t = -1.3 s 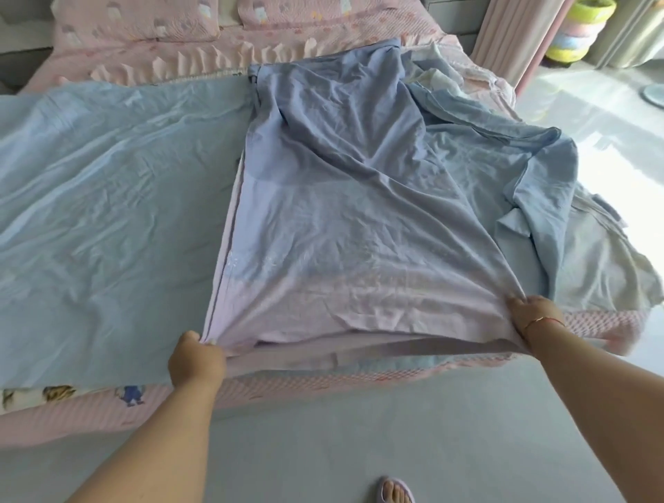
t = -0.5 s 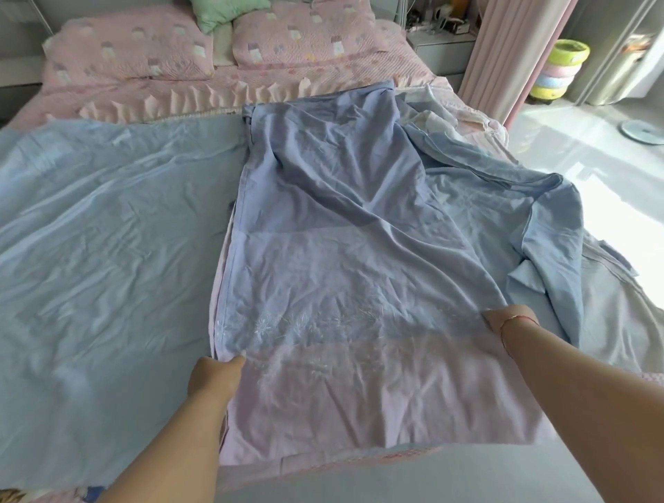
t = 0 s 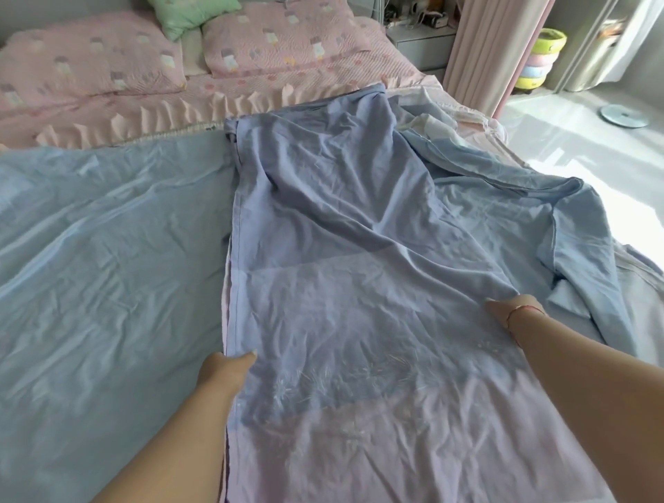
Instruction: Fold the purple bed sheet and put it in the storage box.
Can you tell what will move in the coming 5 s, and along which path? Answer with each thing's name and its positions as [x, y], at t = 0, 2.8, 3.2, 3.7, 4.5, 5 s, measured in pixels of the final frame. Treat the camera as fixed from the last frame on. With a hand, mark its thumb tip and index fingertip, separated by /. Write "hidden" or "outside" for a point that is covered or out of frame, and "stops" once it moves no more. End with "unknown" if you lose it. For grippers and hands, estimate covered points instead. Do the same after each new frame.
purple bed sheet: [348, 285] [35, 332] [105, 320] [170, 290] [245, 308] [288, 272]
left hand: [254, 350]/[224, 361] outside [71, 330]/[68, 291] [269, 334]/[256, 310] [334, 305]/[337, 298] [384, 270]/[376, 247]

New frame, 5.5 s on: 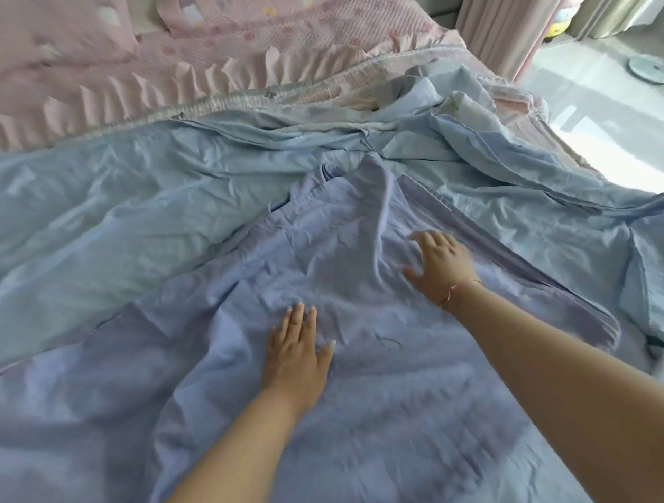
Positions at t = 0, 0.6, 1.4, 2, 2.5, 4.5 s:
purple bed sheet: [290, 363] [225, 373] [219, 377] [190, 385] [186, 388] [239, 402]
left hand: [335, 337]/[309, 299] [135, 332]/[101, 317] [113, 356]/[94, 333] [79, 333]/[64, 334] [44, 327]/[39, 310] [134, 330]/[112, 318]
right hand: [401, 265]/[410, 232] [240, 262]/[234, 215] [255, 304]/[270, 265] [218, 387]/[237, 345] [214, 374]/[240, 336] [274, 495]/outside

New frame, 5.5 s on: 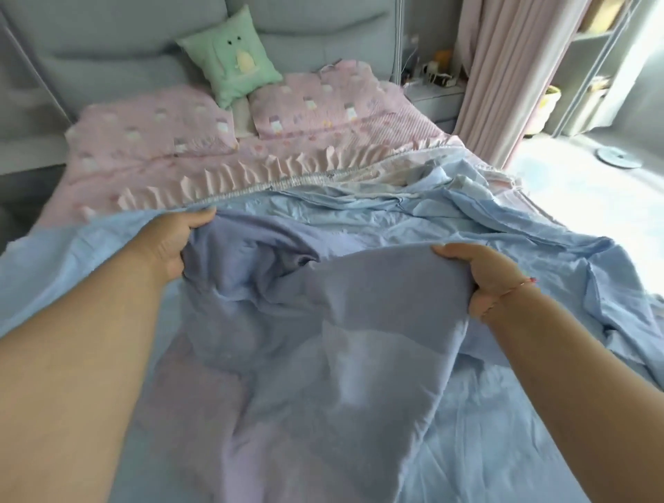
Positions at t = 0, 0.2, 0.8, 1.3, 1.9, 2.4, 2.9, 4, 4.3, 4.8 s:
purple bed sheet: [322, 342] [345, 296] [298, 215] [299, 192] [277, 103] [313, 287] [315, 293] [308, 277] [314, 280] [371, 367]
left hand: [220, 208]/[225, 218] [124, 155]/[147, 160] outside outside outside [138, 304]/[107, 308] [152, 310]/[150, 293] [264, 310]/[260, 325] [271, 317]/[270, 324] [398, 439]/[390, 456]
right hand: [427, 250]/[429, 255] [506, 161]/[500, 164] outside [494, 36]/[477, 0] outside [469, 220]/[464, 201] [450, 221]/[451, 218] [343, 292]/[345, 302] [351, 298]/[354, 303] [446, 344]/[447, 343]

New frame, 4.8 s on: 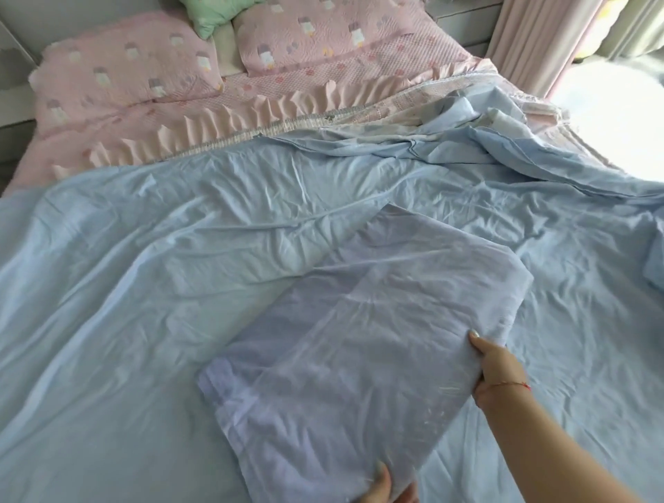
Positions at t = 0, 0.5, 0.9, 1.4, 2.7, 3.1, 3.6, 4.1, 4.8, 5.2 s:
purple bed sheet: [368, 358] [395, 359] [389, 349] [388, 353] [317, 321] [317, 324] [325, 337] [329, 341] [85, 460] outside
left hand: [396, 450]/[388, 460] [338, 283]/[348, 299] [344, 298]/[314, 290] [328, 311]/[344, 297] [245, 350]/[254, 361] [285, 291]/[268, 264] [279, 316]/[249, 301] [245, 309]/[239, 336] outside outside
right hand: [463, 332]/[464, 331] [452, 352]/[455, 362] [433, 372]/[438, 381] [474, 376]/[468, 361] [384, 315]/[393, 329] [340, 278]/[353, 246] [368, 281]/[415, 273] [371, 278]/[397, 300] [151, 365]/[175, 358] outside

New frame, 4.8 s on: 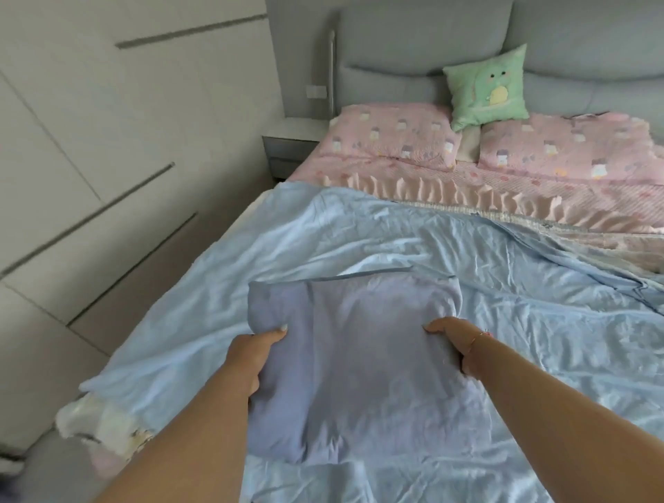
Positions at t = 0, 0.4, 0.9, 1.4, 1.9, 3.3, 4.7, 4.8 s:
purple bed sheet: [361, 365] [196, 434] outside outside outside outside outside outside
left hand: [293, 330]/[285, 339] [42, 468]/[36, 471] outside outside outside outside outside outside
right hand: [422, 333]/[424, 338] [249, 356]/[260, 356] outside outside outside outside outside outside

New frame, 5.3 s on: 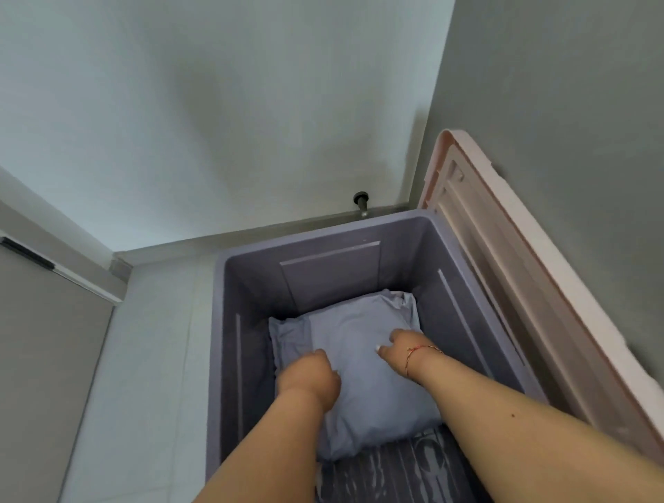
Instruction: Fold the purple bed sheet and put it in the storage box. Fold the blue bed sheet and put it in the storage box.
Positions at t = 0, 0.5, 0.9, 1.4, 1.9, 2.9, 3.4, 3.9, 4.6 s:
left hand: [336, 367]/[323, 360] [370, 371]/[355, 364] unknown
right hand: [376, 342]/[391, 333] [425, 249]/[443, 276] unknown

